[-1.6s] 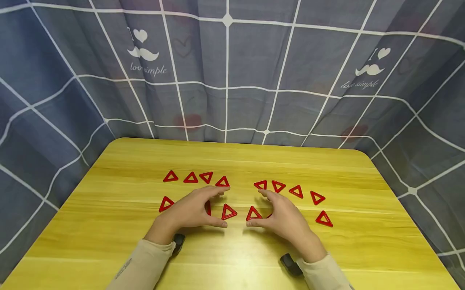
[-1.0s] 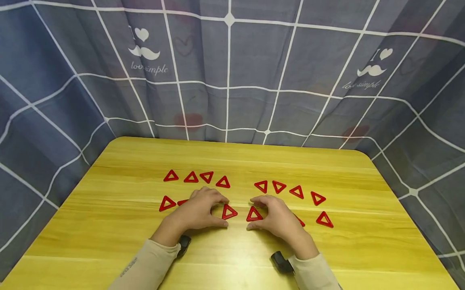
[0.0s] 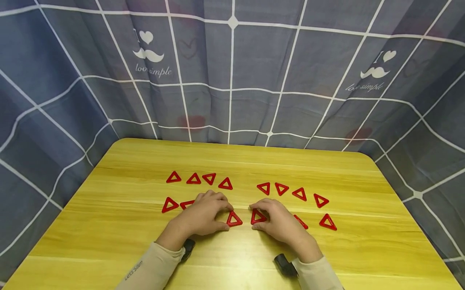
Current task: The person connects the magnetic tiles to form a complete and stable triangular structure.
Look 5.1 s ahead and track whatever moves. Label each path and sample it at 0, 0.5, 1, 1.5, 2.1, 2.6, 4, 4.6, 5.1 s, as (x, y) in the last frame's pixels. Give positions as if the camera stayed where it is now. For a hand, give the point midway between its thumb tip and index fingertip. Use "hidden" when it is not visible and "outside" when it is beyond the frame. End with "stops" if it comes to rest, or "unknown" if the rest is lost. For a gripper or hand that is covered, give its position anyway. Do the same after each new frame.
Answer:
red triangular magnetic tile: (258, 217) (257, 218) (256, 217) (254, 213) (250, 213) (245, 214) (246, 218) stops
left hand: (230, 222) (235, 223) (236, 223) (237, 223) (235, 222) (235, 221) (210, 213) (211, 213) (214, 214)

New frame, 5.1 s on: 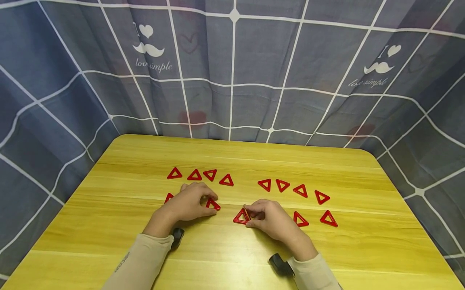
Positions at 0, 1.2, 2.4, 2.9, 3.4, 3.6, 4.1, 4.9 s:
red triangular magnetic tile: (213, 205) (236, 215) (235, 220) stops
red triangular magnetic tile: hidden hidden hidden (276, 216) (279, 216) (278, 216) (274, 212) (253, 216)
left hand: (215, 210) (237, 219) stops
right hand: (243, 217) (242, 222) (247, 214) (267, 210) (273, 220) (273, 221) (269, 218) (250, 221)

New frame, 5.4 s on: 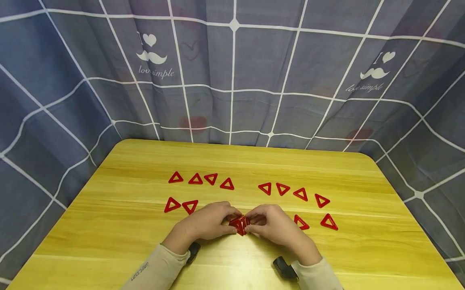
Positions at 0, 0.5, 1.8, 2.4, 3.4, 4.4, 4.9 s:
red triangular magnetic tile: (239, 227) (239, 228) (235, 214) (228, 205) stops
red triangular magnetic tile: (240, 222) (240, 222) (236, 210) (229, 202) stops
red triangular magnetic tile: (236, 225) (237, 225) (232, 211) (225, 203) stops
red triangular magnetic tile: (245, 223) (243, 224) (237, 213) (230, 205) stops
red triangular magnetic tile: (190, 206) (190, 206) (190, 206) (190, 206) (191, 206) (200, 208) (221, 218)
left hand: (238, 227) (238, 226) (229, 219) (221, 208) (194, 209) (201, 212) (219, 223)
right hand: (243, 227) (242, 227) (245, 225) (265, 219) (291, 226) (295, 228) (295, 228)

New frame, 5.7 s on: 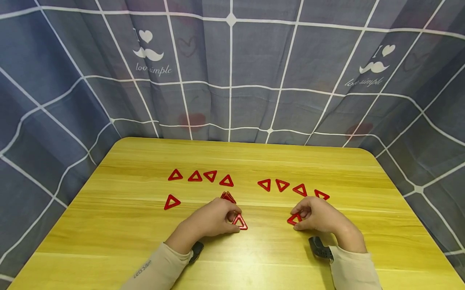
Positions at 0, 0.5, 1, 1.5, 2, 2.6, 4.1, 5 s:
red triangular magnetic tile: (240, 222) (240, 224) (241, 224) (243, 225) (243, 226) (244, 224) (256, 226) (256, 226)
red triangular magnetic tile: (295, 219) (293, 217) (286, 213) (273, 213) (259, 218) (248, 221) (261, 222) (261, 222)
left hand: (238, 226) (235, 227) (237, 227) (239, 227) (240, 227) (241, 227) (202, 216) (171, 206)
right hand: (292, 225) (290, 223) (284, 219) (270, 220) (258, 223) (249, 225) (259, 227) (259, 228)

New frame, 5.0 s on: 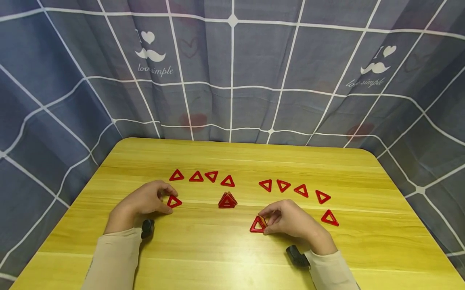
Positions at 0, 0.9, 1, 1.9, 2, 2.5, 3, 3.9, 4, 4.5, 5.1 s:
red triangular magnetic tile: (257, 226) (256, 227) (255, 227) (252, 227) (251, 227) (248, 231) (246, 231) stops
red triangular magnetic tile: (262, 222) (261, 222) (260, 222) (257, 222) (256, 222) (252, 224) (250, 225) (249, 226) stops
red triangular magnetic tile: (174, 201) (196, 198) (204, 201) (237, 218) (238, 219) (242, 224) (243, 224) (242, 226) (242, 225) (241, 229) (242, 229)
left hand: (172, 206) (194, 204) (203, 207) (237, 225) (237, 226) (242, 231) (243, 232) (241, 233) (241, 231) stops
right hand: (260, 228) (257, 227) (257, 227) (253, 228) (252, 227) (248, 231) (249, 236) (249, 236) (249, 236) (250, 225) (285, 213)

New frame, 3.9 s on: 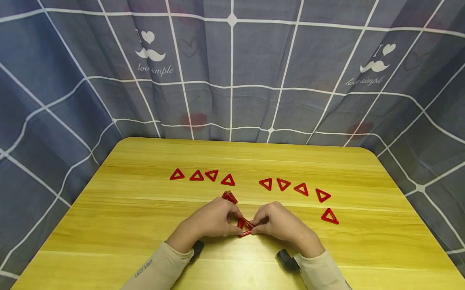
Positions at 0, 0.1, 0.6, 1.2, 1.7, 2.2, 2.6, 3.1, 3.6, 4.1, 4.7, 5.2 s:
red triangular magnetic tile: (330, 217) (330, 217) (330, 217) (330, 217) (330, 217) (330, 215) (330, 214) (326, 211) (311, 206) (284, 209) (261, 218) (250, 224)
right hand: (249, 235) (249, 234) (250, 223) (285, 211) (315, 216) (324, 217) (326, 219) (321, 215) (306, 211) (281, 215) (257, 224) (247, 228)

